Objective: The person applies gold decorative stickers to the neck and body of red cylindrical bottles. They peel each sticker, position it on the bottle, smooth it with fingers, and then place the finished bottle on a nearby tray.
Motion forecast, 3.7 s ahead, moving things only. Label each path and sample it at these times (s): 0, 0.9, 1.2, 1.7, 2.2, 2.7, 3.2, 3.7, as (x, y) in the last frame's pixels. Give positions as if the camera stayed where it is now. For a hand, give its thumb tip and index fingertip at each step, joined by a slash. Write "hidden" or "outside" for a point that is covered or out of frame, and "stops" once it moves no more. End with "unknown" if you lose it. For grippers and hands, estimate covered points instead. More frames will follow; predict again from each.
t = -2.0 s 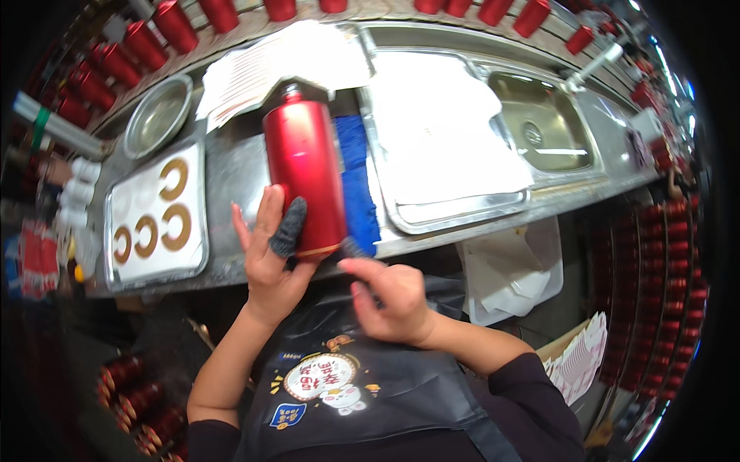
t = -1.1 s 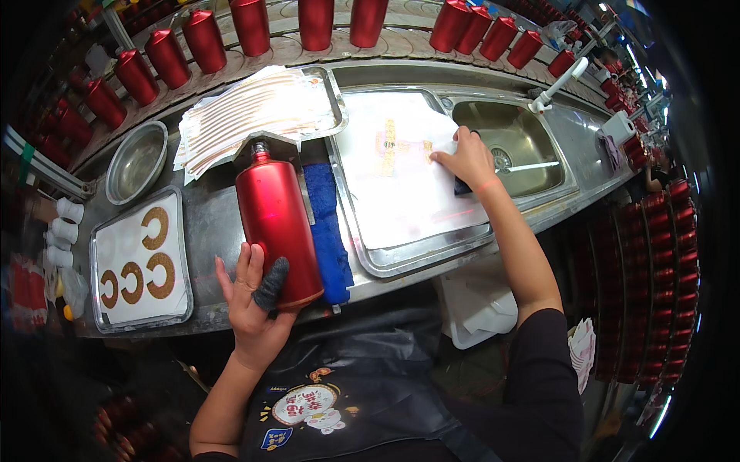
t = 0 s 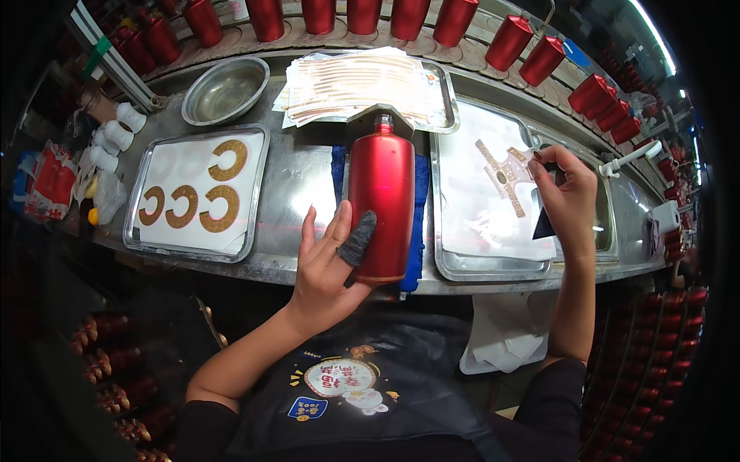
gold lettered body sticker: (506, 176) (384, 209) (384, 209) stops
dark scraper: (545, 223) (447, 203) hidden hidden hidden hidden hidden hidden
left hand: (379, 281)/(368, 215) (348, 239)/(334, 229) (363, 249)/(354, 180) (375, 252)/(377, 188) (378, 245)/(381, 177) (372, 255)/(373, 187) (372, 251)/(372, 180) (369, 252)/(369, 181)
right hand: (536, 164)/(541, 161) (419, 149)/(421, 129) (396, 249)/(397, 191) (391, 254)/(393, 191) (386, 243)/(391, 178) (397, 247)/(395, 189) (392, 247)/(392, 183) (389, 249)/(392, 182)

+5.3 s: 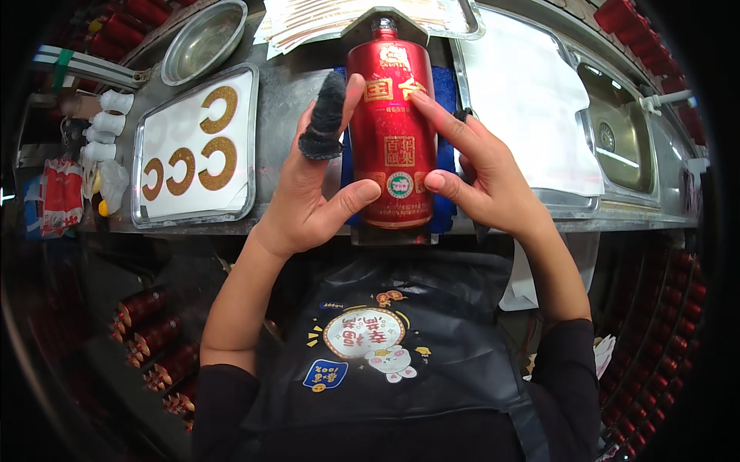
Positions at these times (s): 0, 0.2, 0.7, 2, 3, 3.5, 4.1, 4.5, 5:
gold lettered body sticker: (398, 133) (398, 132) (400, 132) (408, 133) (414, 136) (417, 135) (409, 134) stops
dark scraper: (480, 228) (481, 231) (485, 224) hidden (443, 194) (376, 36) (443, 88) (411, 67) (361, 261)
left hand: (376, 192)/(356, 93) (387, 194)/(375, 99) (386, 194)/(378, 107) (401, 192)/(393, 116) (411, 222)/(353, 117) (416, 223)/(353, 114) (375, 87)/(351, 62) (328, 127)/(316, 103) (309, 171)/(301, 136)
right hand: (424, 186)/(421, 100) (421, 191)/(418, 100) (426, 189)/(419, 97) (420, 163)/(414, 68) (447, 188)/(445, 155) (377, 55)/(342, 27) (439, 59)/(444, 30) (431, 92)/(415, 75) (372, 254)/(363, 257)

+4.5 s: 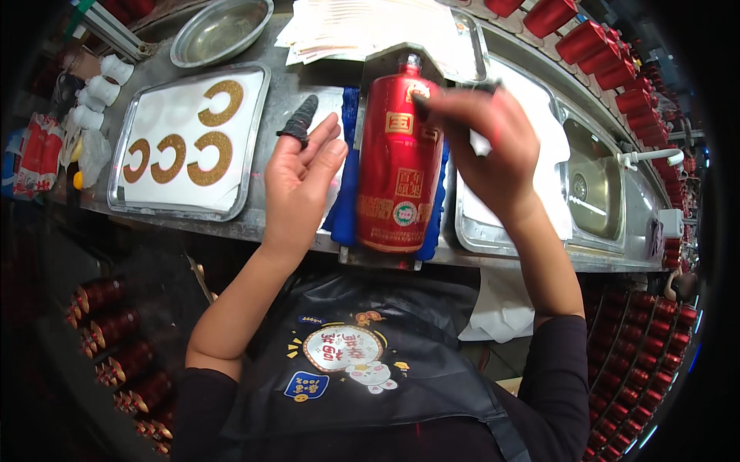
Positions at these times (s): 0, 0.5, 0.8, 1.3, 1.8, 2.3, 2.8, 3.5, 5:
red bottle: (400, 159) (400, 159) (400, 159) (399, 159) (387, 159) (386, 152) (399, 157) (406, 148) (395, 157)
gold lettered body sticker: (410, 164) (410, 164) (410, 164) (408, 164) (368, 156) (360, 151) (421, 162) (411, 205) (415, 187)
dark scraper: (430, 106) (355, 278) (423, 258) (431, 131) (454, 228) (441, 226) (473, 186) (398, 248) (424, 151)
left hand: (338, 145)/(327, 119) (313, 184)/(306, 148) (328, 200)/(317, 151) (406, 245)/(389, 154) (385, 242)/(351, 140) (384, 244)/(355, 156) (384, 232)/(375, 153) (404, 230)/(404, 153) (395, 245)/(365, 158)
right hand: (441, 132)/(435, 115) (365, 273)/(359, 274) (412, 272)/(397, 276) (426, 132)/(433, 117) (444, 209)/(458, 207) (446, 211)/(453, 207) (465, 169)/(471, 170) (396, 247)/(401, 233) (418, 162)/(430, 148)

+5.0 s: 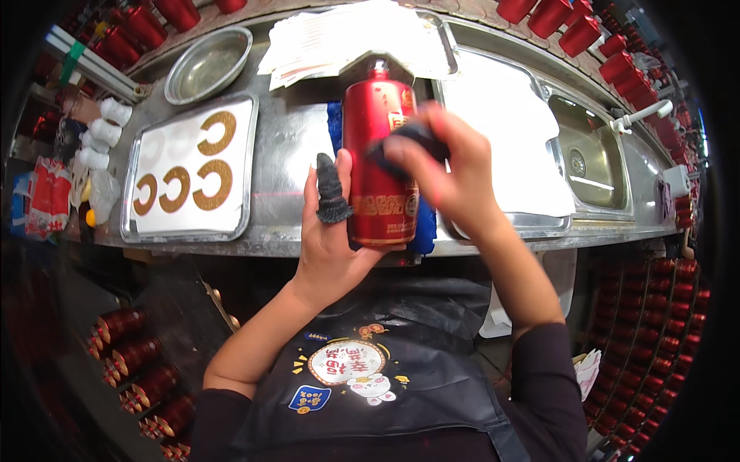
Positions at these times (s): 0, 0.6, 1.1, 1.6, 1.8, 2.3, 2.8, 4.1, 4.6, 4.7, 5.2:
red bottle: (380, 159) (382, 162) (375, 163) (384, 154) (386, 164) (395, 151) (196, 344) outside outside hidden hidden
gold lettered body sticker: (405, 185) (386, 165) (361, 169) (362, 161) (370, 175) (380, 164) hidden hidden hidden hidden hidden
dark scraper: (405, 148) (409, 181) (415, 238) (432, 223) (478, 171) hidden hidden hidden (404, 317) (428, 279) (496, 213)
left hand: (395, 244)/(350, 164) (382, 247)/(349, 170) (390, 252)/(357, 164) (387, 220)/(357, 147) (337, 97)/(339, 117) (396, 53)/(378, 54) (160, 329)/(157, 317) outside outside (172, 445)/(171, 445) outside
right hand: (401, 159)/(410, 144) (410, 157)/(398, 134) (413, 248)/(422, 232) (440, 198)/(448, 197) (478, 160)/(481, 146) (400, 220)/(428, 138) (336, 263)/(249, 240) (285, 265)/(240, 255) (331, 312)/(304, 283) (372, 245)/(350, 239) (502, 201)/(496, 183)

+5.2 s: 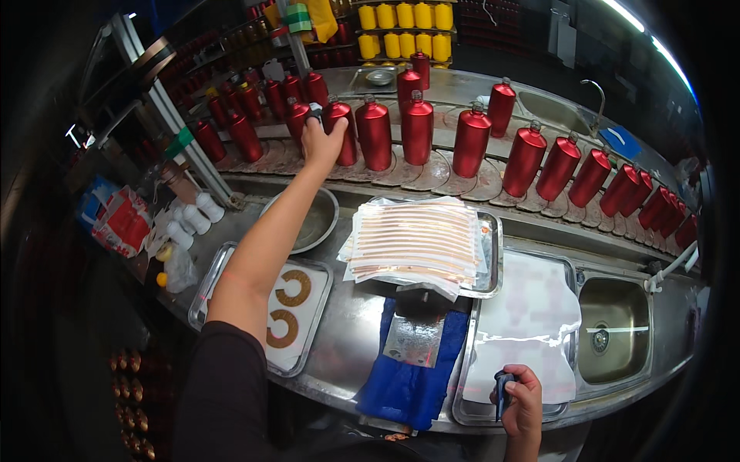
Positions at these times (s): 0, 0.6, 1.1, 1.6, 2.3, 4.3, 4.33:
dark scraper: (501, 395) (476, 398) (364, 354) (428, 391) (495, 420) hidden hidden
red bottle: (332, 135) (323, 168) (288, 300) (306, 305) (300, 321) (290, 314) (292, 314)
white paper sheet: (526, 323) (526, 323) (526, 323) (526, 323) (517, 323) (602, 460) (592, 461)
left hand: (346, 121)/(320, 117) (278, 138)/(286, 138) (236, 234)/(259, 237) (296, 283)/(289, 252) (319, 353)/(299, 272) (300, 329)/(266, 271) (303, 334)/(272, 270)
right hand: (507, 384)/(507, 368) (487, 380)/(485, 370) (323, 358)/(357, 294) (293, 375)/(337, 311) (470, 394)/(476, 375) unknown

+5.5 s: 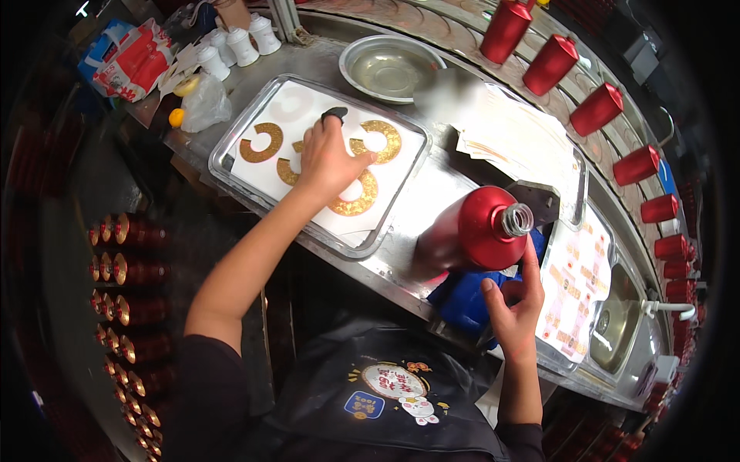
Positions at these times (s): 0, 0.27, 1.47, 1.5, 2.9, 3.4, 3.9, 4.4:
dark scraper: hidden hidden (385, 338) (380, 337) hidden hidden (510, 294) (508, 301)
gold C-shaped sticker: (377, 142) (346, 124) (339, 180) (348, 189) (494, 233) stops
left hand: (382, 164)/(352, 130) (323, 131)/(299, 104) (336, 182)/(324, 150) (339, 195)/(325, 160) (465, 232)/(451, 181) (471, 234)/(462, 183) (474, 241)/(466, 185) (481, 247)/(468, 185)
right hand: (485, 285)/(525, 228) (495, 283)/(533, 231) (365, 278)/(361, 245) (365, 278)/(359, 248) (517, 245)/(549, 179) (508, 244)/(543, 178) (513, 238)/(539, 178) (506, 250)/(540, 177)

